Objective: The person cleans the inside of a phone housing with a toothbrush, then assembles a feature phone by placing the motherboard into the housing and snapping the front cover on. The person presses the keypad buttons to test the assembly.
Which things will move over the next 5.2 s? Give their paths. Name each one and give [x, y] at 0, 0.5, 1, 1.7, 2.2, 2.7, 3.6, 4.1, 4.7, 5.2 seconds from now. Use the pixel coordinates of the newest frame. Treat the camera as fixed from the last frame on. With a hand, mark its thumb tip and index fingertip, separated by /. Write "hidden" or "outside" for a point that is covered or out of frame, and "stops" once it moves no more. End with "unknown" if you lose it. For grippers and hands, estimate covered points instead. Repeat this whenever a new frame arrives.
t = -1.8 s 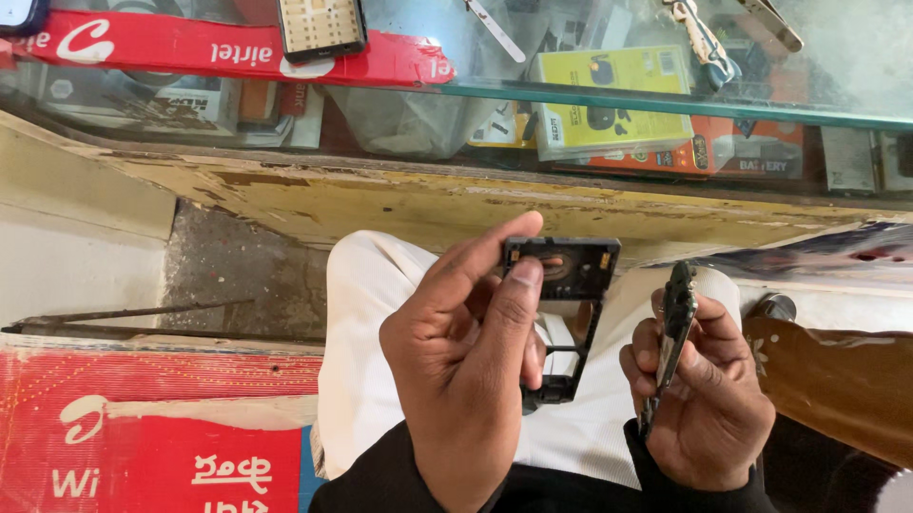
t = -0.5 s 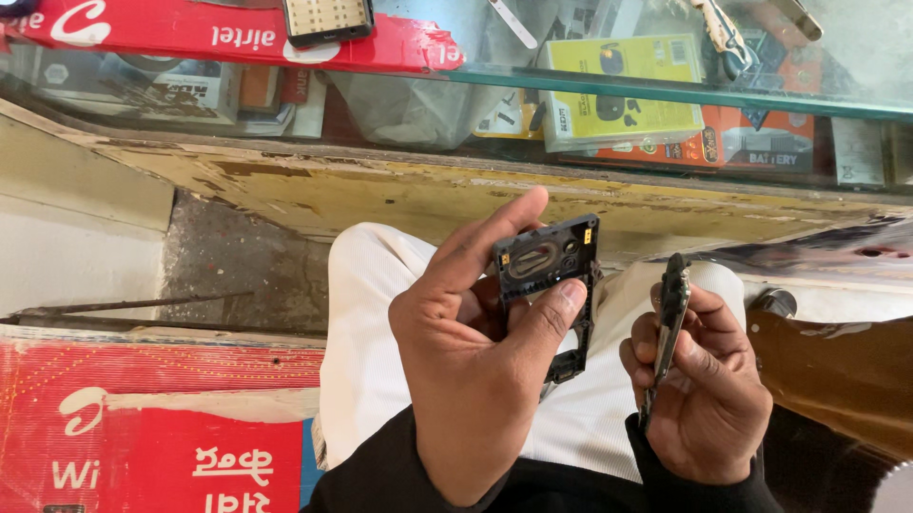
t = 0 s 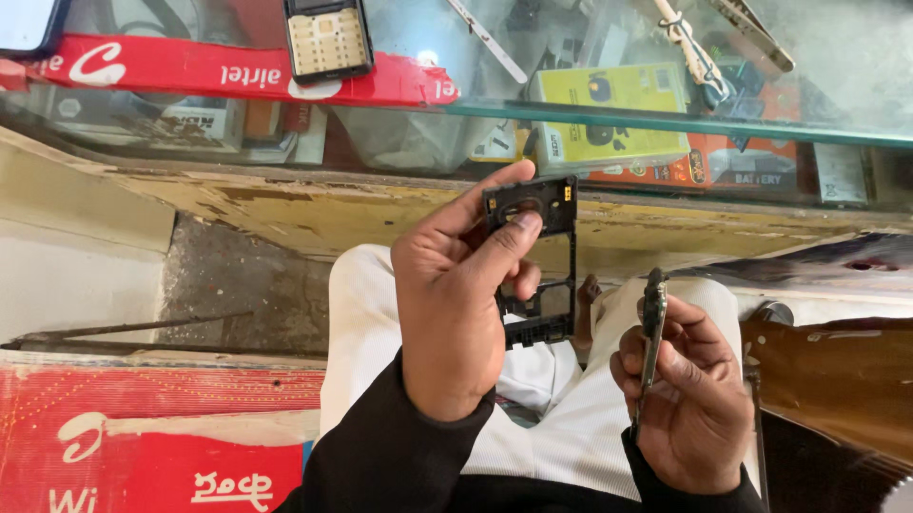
black plastic inner phone frame: [536, 259] [569, 239] [569, 199] [599, 173] [600, 177] [629, 228] [597, 238] [576, 208] [586, 218] [610, 256]
blue phone motherboard with screen: [649, 342] [612, 290] [607, 223] [612, 214] [612, 216] [630, 254] [589, 263] [572, 249] [581, 259] [606, 276]
left hand: [528, 220]/[528, 167] [534, 214]/[567, 162] [551, 186]/[578, 138] [584, 228]/[580, 158] [585, 225]/[582, 161] [610, 257]/[607, 201] [615, 276]/[593, 204] [579, 241]/[566, 185] [590, 249]/[578, 188] [624, 289]/[608, 234]
right hand: [674, 350]/[660, 300] [615, 306]/[647, 254] [599, 238]/[654, 187] [605, 229]/[671, 186] [588, 239]/[665, 203] [637, 278]/[680, 258] [611, 300]/[650, 290] [597, 277]/[638, 249] [612, 282]/[637, 242] [650, 293]/[669, 250]

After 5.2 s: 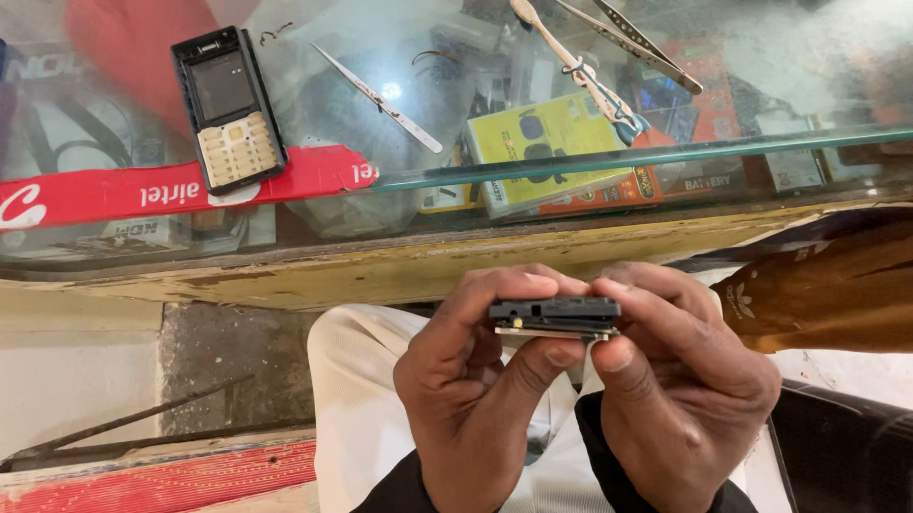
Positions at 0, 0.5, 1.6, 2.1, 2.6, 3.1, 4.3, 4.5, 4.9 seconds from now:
black plastic inner phone frame: [556, 309] [569, 314] [559, 263] [582, 255] [579, 255] [559, 242] [560, 265] [559, 267] [535, 260]
blue phone motherboard with screen: [556, 331] [564, 337] [549, 322] [566, 327] [572, 323] [563, 312] [564, 302] [564, 303] [546, 314]
left hand: [573, 344]/[548, 291] [583, 354]/[557, 273] [574, 311]/[529, 261] [547, 311]/[553, 246] [556, 317]/[556, 263] [518, 318]/[541, 245] [549, 311]/[549, 250] [564, 308]/[551, 256] [529, 300]/[516, 253]
right hand: [602, 342]/[616, 290] [616, 364]/[627, 320] [574, 314]/[599, 279] [592, 318]/[614, 286] [593, 308]/[619, 269] [536, 341]/[591, 251] [551, 327]/[603, 258] [552, 328]/[600, 263] [531, 339]/[584, 275]

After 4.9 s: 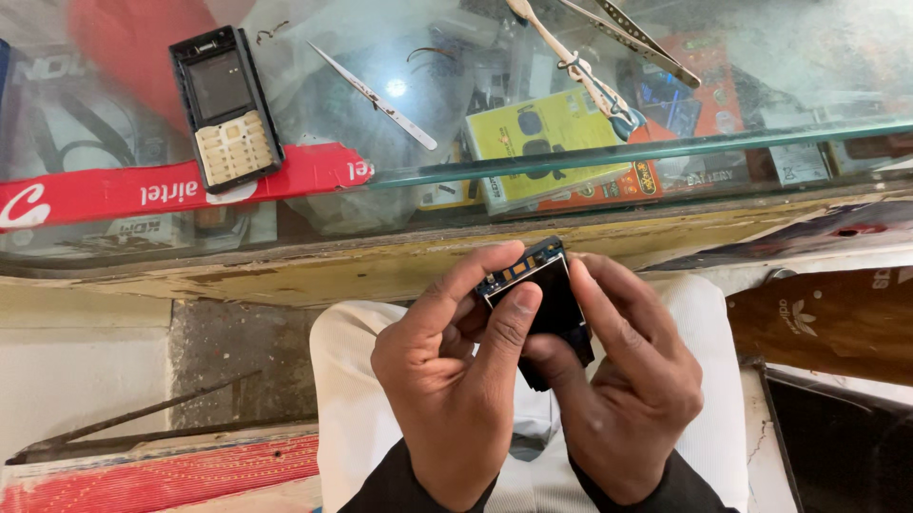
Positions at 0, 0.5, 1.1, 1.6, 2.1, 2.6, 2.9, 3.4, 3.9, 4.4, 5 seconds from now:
black plastic inner phone frame: [531, 256] [532, 251] [535, 263] [573, 335] [587, 361] [573, 317] [538, 258] hidden hidden hidden hidden
blue phone motherboard with screen: [542, 311] [538, 317] [538, 324] [557, 348] [574, 376] [551, 337] [540, 331] [534, 329] [503, 285] [471, 279] [480, 281]
left hand: [524, 296]/[512, 250] [524, 288]/[512, 239] [535, 300]/[520, 255] [598, 356]/[569, 326] [624, 390]/[564, 331] [592, 361]/[560, 265] [544, 309]/[527, 257] [529, 284]/[518, 245] [480, 245]/[466, 208] [424, 257]/[409, 227] [439, 265]/[423, 235]
right hand: [528, 335]/[580, 271] [559, 324]/[569, 278] [563, 328]/[572, 294] [586, 360]/[600, 337] [601, 382]/[616, 343] [585, 351]/[600, 330] [568, 336]/[580, 300] [570, 325]/[559, 284] [564, 352]/[549, 287] [546, 343]/[555, 292] [543, 329]/[553, 277]

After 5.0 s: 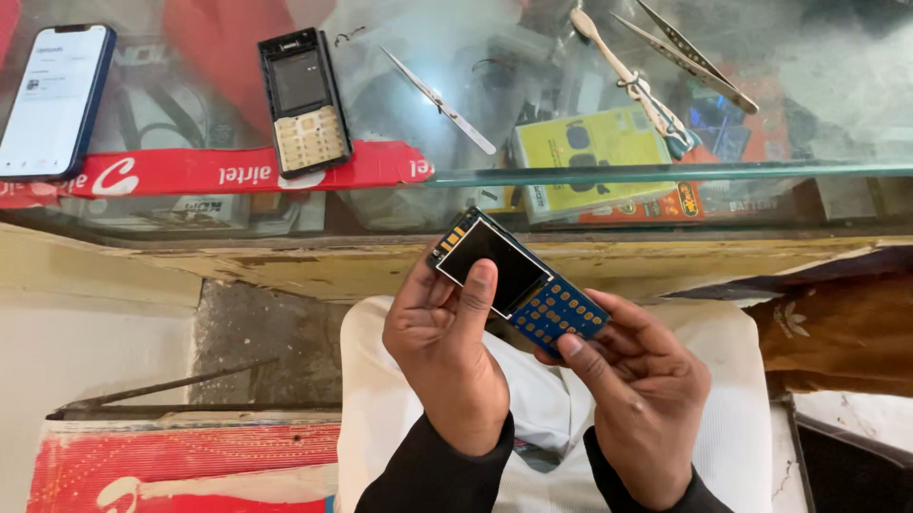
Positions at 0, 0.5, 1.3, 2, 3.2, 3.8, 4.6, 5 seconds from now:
black plastic inner phone frame: hidden hidden hidden hidden [473, 327] [507, 333] [496, 321] [499, 321]
blue phone motherboard with screen: [516, 285] [475, 298] [376, 347] [374, 352] [449, 328] [487, 334] [487, 315] [486, 312]
phone front cover with cream keypad: [304, 103] [304, 103] [306, 66] [472, 42] stops
dark grey phone back cover: hidden hidden [281, 113] [281, 113] [562, 278] [599, 310] [617, 332] [522, 323]
left hand: [481, 265]/[467, 235] [422, 263]/[414, 239] [337, 316]/[341, 298] [331, 317]/[334, 299] [422, 298]/[385, 246] [471, 300]/[454, 286] [503, 319]/[485, 286] [508, 323]/[483, 289]
right hand: [574, 338]/[587, 288] [538, 349]/[548, 306] [402, 134]/[395, 119] [377, 206]/[368, 145] [615, 340]/[621, 304] [578, 372]/[552, 347] [578, 378]/[552, 354] [546, 388]/[550, 318]

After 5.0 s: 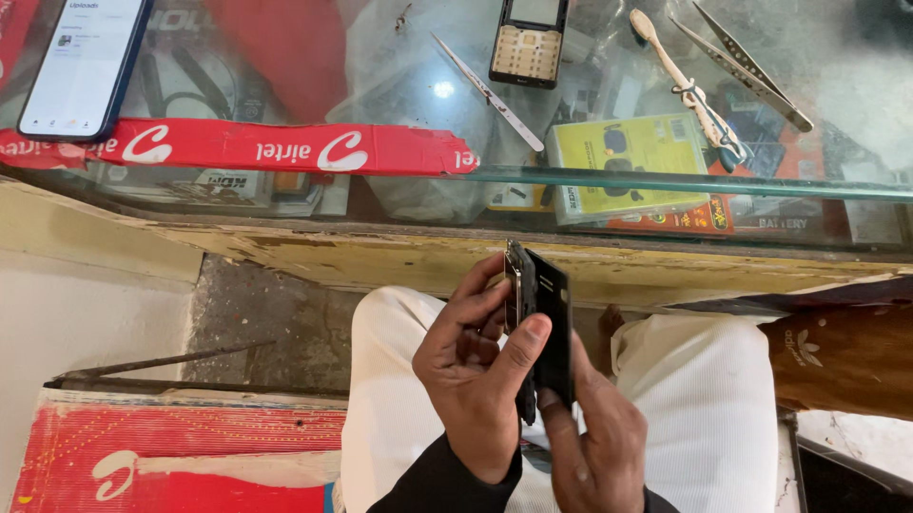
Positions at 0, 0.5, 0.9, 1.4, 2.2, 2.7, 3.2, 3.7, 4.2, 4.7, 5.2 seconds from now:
black plastic inner phone frame: [524, 321] [533, 314] [530, 315] [543, 315] [566, 316] [591, 345] [601, 351] [621, 331] [629, 335] [635, 282] [576, 98]
blue phone motherboard with screen: [511, 311] [520, 312] [518, 312] hidden hidden [589, 337] [584, 347] [610, 321] [625, 326] [628, 272] [575, 84]
dark grey phone back cover: [551, 325] [542, 314] [539, 314] [551, 323] [569, 335] [600, 347] [608, 354] [622, 335] [626, 338] [627, 285] [573, 75]
left hand: [534, 323]/[509, 288] [539, 335]/[512, 292] [538, 344]/[517, 300] [544, 323]/[534, 295] [559, 351]/[542, 317] [579, 367]/[559, 325] [583, 366]/[568, 333] [567, 348]/[562, 313] [567, 362]/[540, 318] [549, 303]/[527, 251] [513, 111]/[502, 62]
right hand: [560, 391]/[568, 322] [541, 399]/[545, 320] [537, 411]/[529, 329] [519, 399]/[578, 317] [603, 364]/[600, 297] [613, 363]/[611, 328] [588, 373]/[599, 338] [675, 352]/[672, 325] [685, 350]/[685, 325] [678, 302]/[696, 274] [593, 105]/[616, 71]

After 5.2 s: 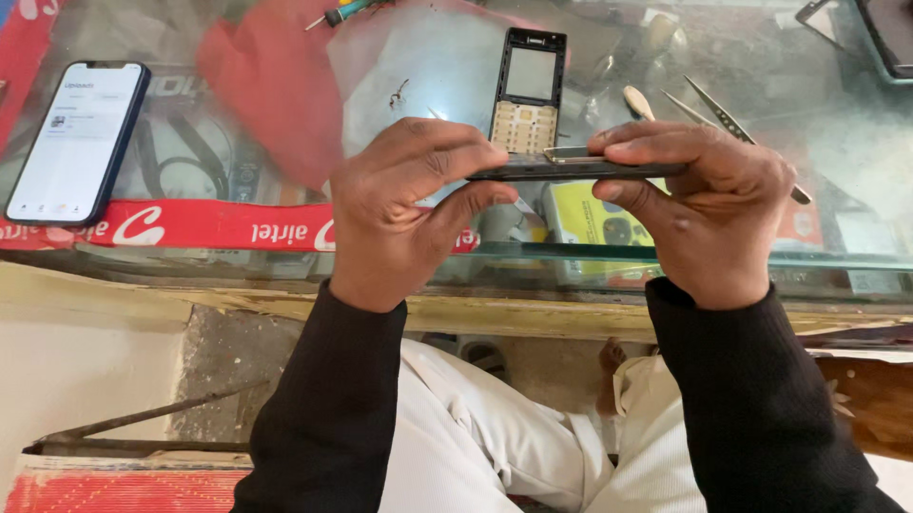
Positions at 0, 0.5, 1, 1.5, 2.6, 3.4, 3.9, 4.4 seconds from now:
black plastic inner phone frame: [575, 171] [582, 182] [568, 177] [553, 231] hidden hidden hidden hidden
blue phone motherboard with screen: [573, 158] [568, 167] [565, 164] [545, 201] [581, 175] [578, 179] [575, 183] [599, 165]
dark grey phone back cover: [576, 177] [585, 187] [571, 182] [558, 235] hidden hidden hidden hidden
left hand: [512, 183]/[501, 140] [504, 218]/[489, 169] [496, 212]/[487, 175] [527, 147]/[540, 137] [548, 157]/[547, 116] [549, 159]/[542, 117] [555, 156]/[551, 123] [490, 79]/[454, 84]
right hand: [592, 175]/[614, 145] [603, 192]/[631, 164] [584, 184]/[615, 156] [578, 210]/[599, 185] [607, 156]/[605, 80] [602, 159]/[605, 85] [603, 162]/[592, 102] [629, 142]/[621, 95]

